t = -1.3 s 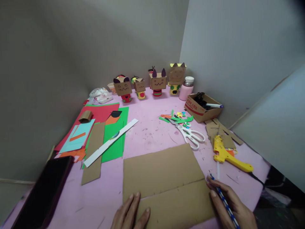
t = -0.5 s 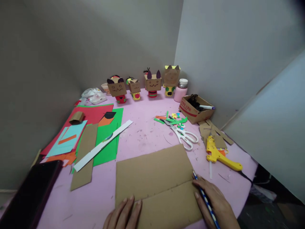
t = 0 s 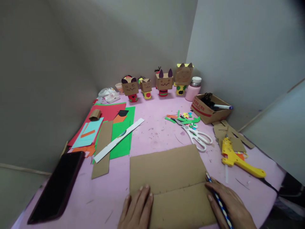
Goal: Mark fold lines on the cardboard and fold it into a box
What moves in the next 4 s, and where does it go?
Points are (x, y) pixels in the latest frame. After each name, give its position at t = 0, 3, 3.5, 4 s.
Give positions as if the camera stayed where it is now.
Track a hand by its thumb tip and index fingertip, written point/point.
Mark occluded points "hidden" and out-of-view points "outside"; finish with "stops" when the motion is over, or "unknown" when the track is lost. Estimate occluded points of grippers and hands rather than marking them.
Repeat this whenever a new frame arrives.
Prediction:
blue and white patterned pencil: (219, 201) (209, 205) (209, 206) (181, 208)
right hand: (211, 197)/(207, 185) (200, 195)/(195, 201) (201, 197)/(196, 201) (178, 203)/(171, 207)

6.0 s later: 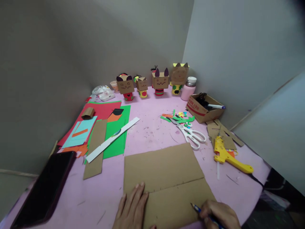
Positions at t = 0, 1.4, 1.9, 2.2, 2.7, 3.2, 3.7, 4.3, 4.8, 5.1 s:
blue and white patterned pencil: hidden hidden hidden (239, 207) (226, 168) (214, 157) (219, 160) stops
narrower cardboard rectangle with pencil marks: (171, 205) (172, 211) (171, 212) (170, 212) (165, 159) (165, 152) (163, 150) (165, 151) stops
left hand: (148, 219)/(146, 194) outside/(126, 203) unknown

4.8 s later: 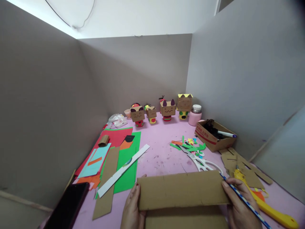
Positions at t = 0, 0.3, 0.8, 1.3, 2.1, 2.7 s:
blue and white patterned pencil: (245, 201) (247, 204) (250, 206) (251, 207) (256, 213) (257, 216)
narrower cardboard rectangle with pencil marks: (182, 190) (181, 191) (180, 190) (180, 191) (157, 171) (166, 176)
left hand: (138, 185)/(140, 181) (138, 185)/(140, 181) (138, 183)/(140, 178) (140, 182)/(139, 175) (123, 183)/(123, 176) (129, 182)/(129, 174)

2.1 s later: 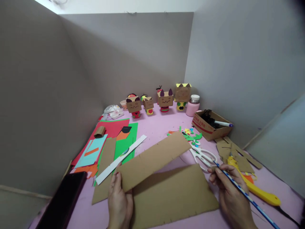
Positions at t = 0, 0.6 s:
narrower cardboard rectangle with pencil marks: (153, 160) (162, 164)

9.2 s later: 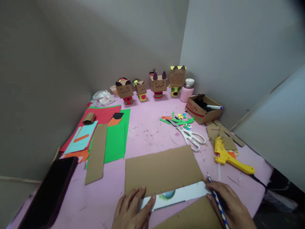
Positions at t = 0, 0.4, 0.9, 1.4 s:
left hand: (144, 209)/(154, 197) (140, 213)/(153, 205) (150, 226)/(153, 209) outside/(153, 214)

